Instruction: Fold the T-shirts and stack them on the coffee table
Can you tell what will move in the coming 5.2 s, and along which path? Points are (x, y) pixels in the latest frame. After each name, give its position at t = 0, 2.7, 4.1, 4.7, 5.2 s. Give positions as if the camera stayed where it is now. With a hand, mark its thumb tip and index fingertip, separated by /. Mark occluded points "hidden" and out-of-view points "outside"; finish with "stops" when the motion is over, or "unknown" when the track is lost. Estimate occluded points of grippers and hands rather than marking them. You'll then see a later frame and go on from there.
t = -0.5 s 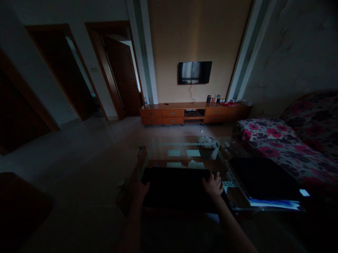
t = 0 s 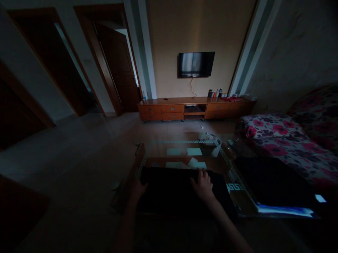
black T-shirt: (182, 192) hidden (182, 205) stops
left hand: (147, 184)/(141, 182) (171, 186)/(171, 183) (180, 190)/(181, 182) (181, 195)/(183, 186) (180, 198)/(183, 188)

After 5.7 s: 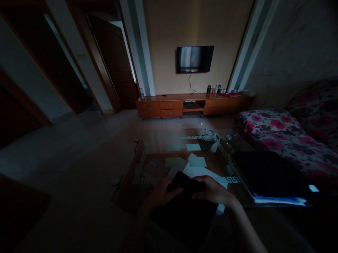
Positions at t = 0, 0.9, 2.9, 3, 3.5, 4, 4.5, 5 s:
black T-shirt: (186, 207) (184, 199) (184, 171) (185, 171) (183, 171) (183, 170) (179, 175) (178, 178)
left hand: (181, 189)/(179, 184) (164, 198)/(169, 181) (171, 181)/(167, 188) (171, 183)/(166, 190) (172, 179)/(174, 171) (180, 182)/(178, 169) (175, 192)/(178, 178) (179, 207)/(182, 186)
right hand: (195, 197)/(193, 190) (206, 189)/(206, 188) (201, 180)/(202, 180) (202, 180)/(204, 179) (196, 174)/(195, 168) (188, 179)/(191, 167) (183, 205)/(182, 185) (184, 205)/(183, 197)

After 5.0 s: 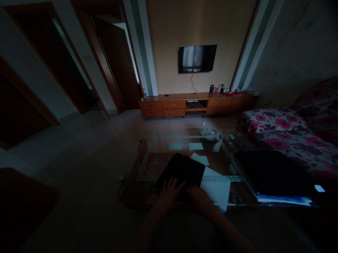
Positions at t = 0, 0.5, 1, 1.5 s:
black T-shirt: (181, 176) (180, 179) (181, 190) (185, 193)
left hand: (182, 203)/(184, 183) (182, 204)/(190, 191) (179, 190)/(174, 177) (179, 192)/(176, 173)
right hand: (186, 202)/(185, 194) (196, 170)/(195, 174) (195, 181)/(196, 173) (193, 179)/(195, 180)

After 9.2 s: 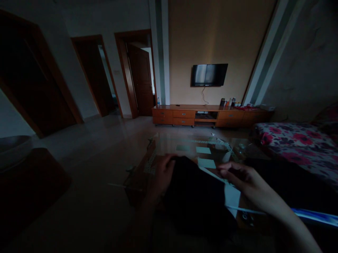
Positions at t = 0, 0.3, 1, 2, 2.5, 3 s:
black T-shirt: (195, 197) (142, 136) (114, 175) stops
black T-shirt with white tag: (293, 184) (293, 184) (301, 185) (214, 241) (161, 153) (135, 156)
left hand: (173, 163)/(176, 161) (137, 154)/(136, 149) (154, 166)/(150, 165) (192, 206)/(196, 185) (138, 155)/(135, 144) (142, 164)/(133, 159)

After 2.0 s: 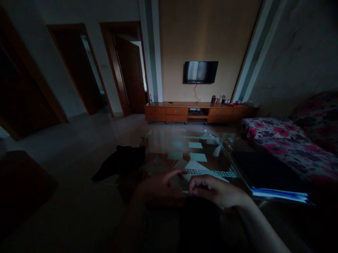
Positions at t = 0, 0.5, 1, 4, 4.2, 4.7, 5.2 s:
black T-shirt with white tag: (201, 221) (153, 149) (127, 153) hidden hidden hidden hidden
dark T-shirt: (267, 171) (267, 171) (269, 171) (133, 148) stops
gray T-shirt: hidden hidden hidden (270, 146) (262, 151) (181, 197) (217, 232)
left hand: (183, 196)/(187, 177) (129, 151)/(126, 141) (135, 161)/(125, 157) unknown
right hand: (193, 188)/(193, 189) (219, 154)/(218, 147) (258, 174)/(259, 171) (276, 148)/(280, 148) (269, 146)/(280, 145) (214, 178)/(212, 177) (193, 203)/(190, 207)

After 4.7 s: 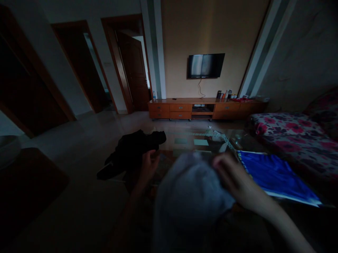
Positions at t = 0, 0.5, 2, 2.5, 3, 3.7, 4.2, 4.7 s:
gray T-shirt: (190, 197) (229, 234) (141, 143) stops
blue T-shirt: (275, 176) (275, 176) (277, 173) (275, 174) (273, 159) (192, 204) (171, 130) (135, 139)
white T-shirt: hidden hidden hidden hidden (290, 183) (290, 183) (290, 183) (275, 175)
left hand: (158, 157)/(155, 151) (161, 157)/(163, 153) (139, 151)/(137, 149) (146, 151)/(144, 150) (154, 153)/(152, 150) (192, 198)/(198, 180) (148, 135)/(145, 134) (142, 146)/(141, 146)
right hand: (229, 179)/(227, 179) (204, 205)/(201, 209) (267, 176)/(270, 176) (268, 173)/(270, 176) (266, 157)/(265, 156) (221, 177)/(216, 176) (235, 162)/(228, 158) (264, 177)/(266, 177)

